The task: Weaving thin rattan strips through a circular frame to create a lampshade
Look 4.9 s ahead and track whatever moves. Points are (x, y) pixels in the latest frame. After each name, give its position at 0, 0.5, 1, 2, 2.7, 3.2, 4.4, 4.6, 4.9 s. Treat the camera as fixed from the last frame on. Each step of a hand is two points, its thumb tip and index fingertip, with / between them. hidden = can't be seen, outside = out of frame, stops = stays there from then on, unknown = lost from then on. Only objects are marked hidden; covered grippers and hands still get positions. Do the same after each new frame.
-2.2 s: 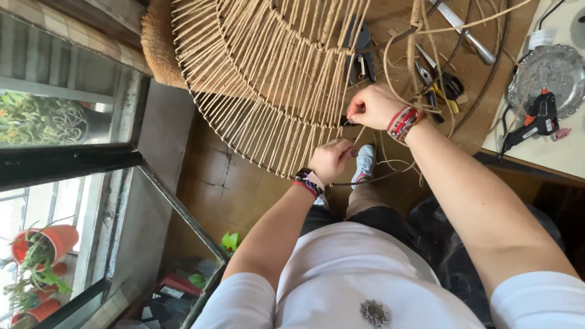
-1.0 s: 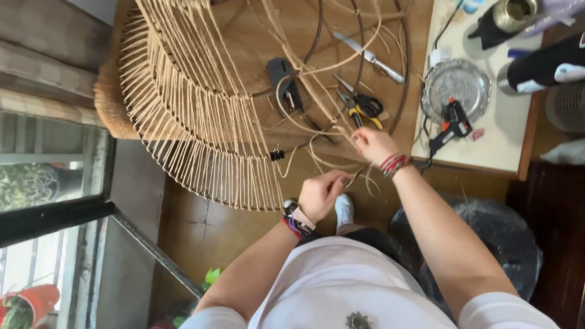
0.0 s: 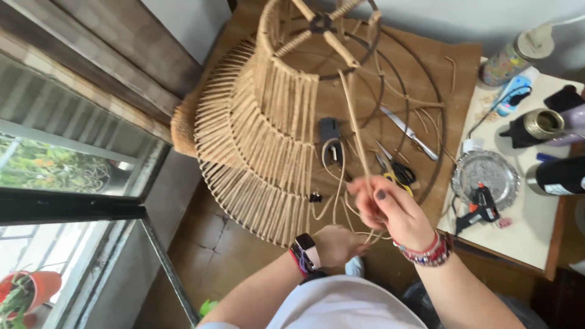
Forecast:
long thin rattan strip: (360, 151) (367, 169) (350, 204) (339, 197) (358, 215) (352, 216) (368, 218) (361, 231) (367, 230)
left hand: (366, 248)/(362, 247) (325, 249)/(325, 251) (333, 271)/(331, 270) (322, 218)/(340, 199) (338, 293)/(339, 287) (335, 285)/(333, 282) (358, 265)/(358, 275) (351, 214)/(353, 204) (380, 260)/(373, 276)
right hand: (378, 189)/(350, 184) (370, 204)/(348, 195) (353, 243)/(335, 234) (361, 304)/(362, 309) (373, 244)/(351, 231) (357, 241)/(344, 235) (364, 234)/(344, 231) (361, 285)/(363, 266) (383, 229)/(374, 222)

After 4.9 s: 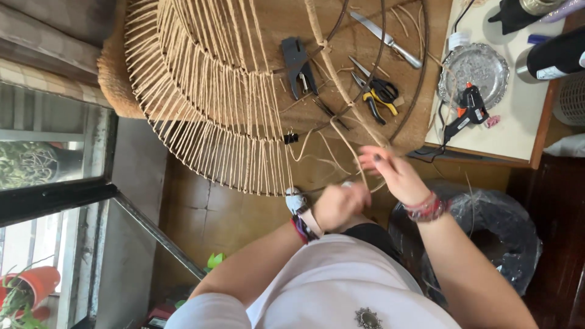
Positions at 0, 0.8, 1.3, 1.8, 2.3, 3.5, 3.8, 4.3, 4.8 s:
long thin rattan strip: (355, 160) (340, 164) (345, 167) (341, 184) (367, 154) (379, 188) (348, 169) (338, 170) (346, 173)
left hand: (373, 189)/(367, 207) (355, 174)/(374, 182) (353, 194)/(369, 185) (350, 211)/(366, 198) (371, 206)/(377, 189) (363, 208)/(356, 210) (354, 200)/(370, 200) (351, 202)/(364, 200) (360, 221)/(364, 217)
right hand: (372, 156)/(361, 150) (374, 218)/(361, 210) (374, 213)/(363, 216) (376, 201)/(367, 201) (386, 187)/(375, 191) (383, 152)/(370, 157) (385, 213)/(378, 214) (380, 213)/(355, 200) (376, 192)/(348, 185)

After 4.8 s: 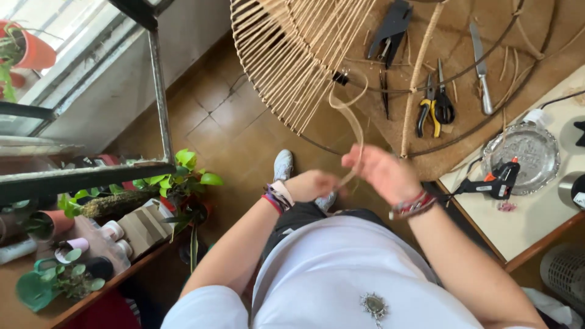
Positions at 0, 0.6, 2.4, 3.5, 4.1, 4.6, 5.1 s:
long thin rattan strip: (358, 137) (332, 169) (354, 143) (334, 102) (348, 153) (308, 127) (328, 97)
left hand: (336, 189)/(340, 189) (302, 177)/(299, 189) (335, 152)/(328, 156) (317, 131)/(339, 126) (313, 165)/(306, 171) (297, 139)/(296, 145) (328, 104)/(330, 108)
right hand: (373, 163)/(353, 146) (366, 144)/(348, 127) (387, 116)/(379, 111) (337, 181)/(328, 182) (359, 125)/(347, 113) (348, 118)/(336, 97) (343, 74)/(346, 64)

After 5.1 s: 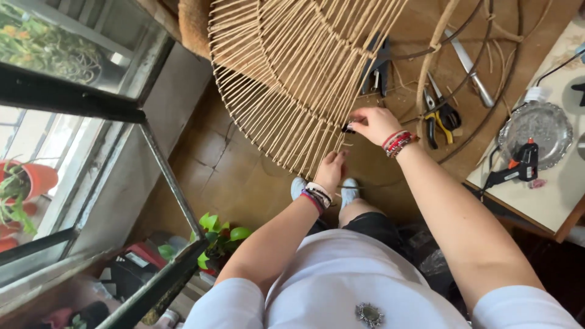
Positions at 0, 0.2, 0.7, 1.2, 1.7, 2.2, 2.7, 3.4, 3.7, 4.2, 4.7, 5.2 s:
long thin rattan strip: (340, 146) (337, 144) (351, 115) (335, 149) (348, 129) (385, 40) (403, 56) (370, 148) (376, 152) (380, 166) (386, 165) (379, 200)
black binder clip: (348, 127) (350, 125) (459, 33) stops
left hand: (343, 154)/(344, 154) (333, 150)/(336, 150) (346, 122)/(356, 128) (329, 176)/(334, 158) (356, 143)/(346, 130) (384, 56)/(387, 57) (392, 61)/(389, 60) (355, 168)/(362, 168) (361, 170)/(353, 184) (356, 181)/(346, 186) (355, 181)/(342, 182) (354, 181)/(346, 179)
right hand: (351, 126)/(350, 115) (355, 122)/(354, 115) (470, 32)/(476, 26) (383, 129)/(375, 127) (340, 110)/(340, 112) (399, 25)/(395, 20) (409, 63)/(412, 70) (360, 201)/(364, 209) (352, 209)/(355, 196) (363, 206)/(358, 192) (378, 201)/(372, 171) (398, 180)/(393, 158)

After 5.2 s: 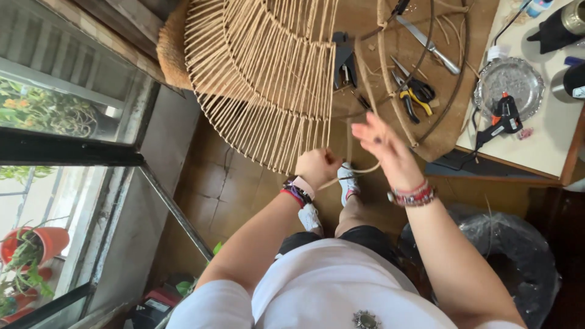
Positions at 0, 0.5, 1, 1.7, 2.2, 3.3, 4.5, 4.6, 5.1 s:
long thin rattan strip: (366, 170) (366, 155) (366, 137) (329, 125) (348, 123) (349, 160) (362, 159) (368, 173) (370, 173)
left hand: (341, 160)/(334, 162) (343, 148)/(340, 152) (328, 126)/(333, 131) (330, 126)/(335, 125) (333, 136)/(341, 129) (331, 173)/(340, 181) (341, 188)/(336, 195) (336, 190)/(329, 193) (340, 191)/(329, 192)
right hand: (374, 141)/(365, 123) (380, 127)/(370, 108) (377, 175)/(372, 172) (333, 115)/(334, 122) (348, 100)/(342, 102) (357, 228)/(360, 230) (356, 182)/(349, 175) (374, 142)/(360, 137) (378, 132)/(363, 128)

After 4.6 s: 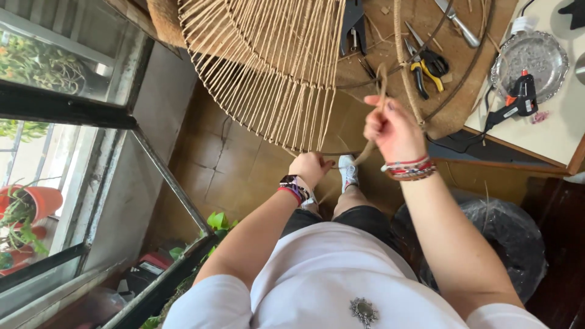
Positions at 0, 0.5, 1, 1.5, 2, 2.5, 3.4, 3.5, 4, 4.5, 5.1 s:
long thin rattan strip: (367, 149) (369, 149) (308, 159) (336, 126) (322, 128) (325, 130) (357, 145) (353, 175) (331, 159) (341, 172) (325, 161)
left hand: (333, 166)/(324, 168) (336, 166)/(325, 168) (326, 155)/(322, 159) (340, 152)/(344, 154) (319, 167)/(318, 171) (318, 162)/(325, 161) (318, 159)/(322, 152) (317, 169)/(331, 169) (329, 178)/(330, 189) (334, 186)/(330, 189) (329, 179)/(324, 180)
right hand: (377, 113)/(362, 107) (383, 103)/(366, 98) (359, 160)/(345, 154) (329, 90)/(336, 95) (331, 85)/(336, 87) unknown

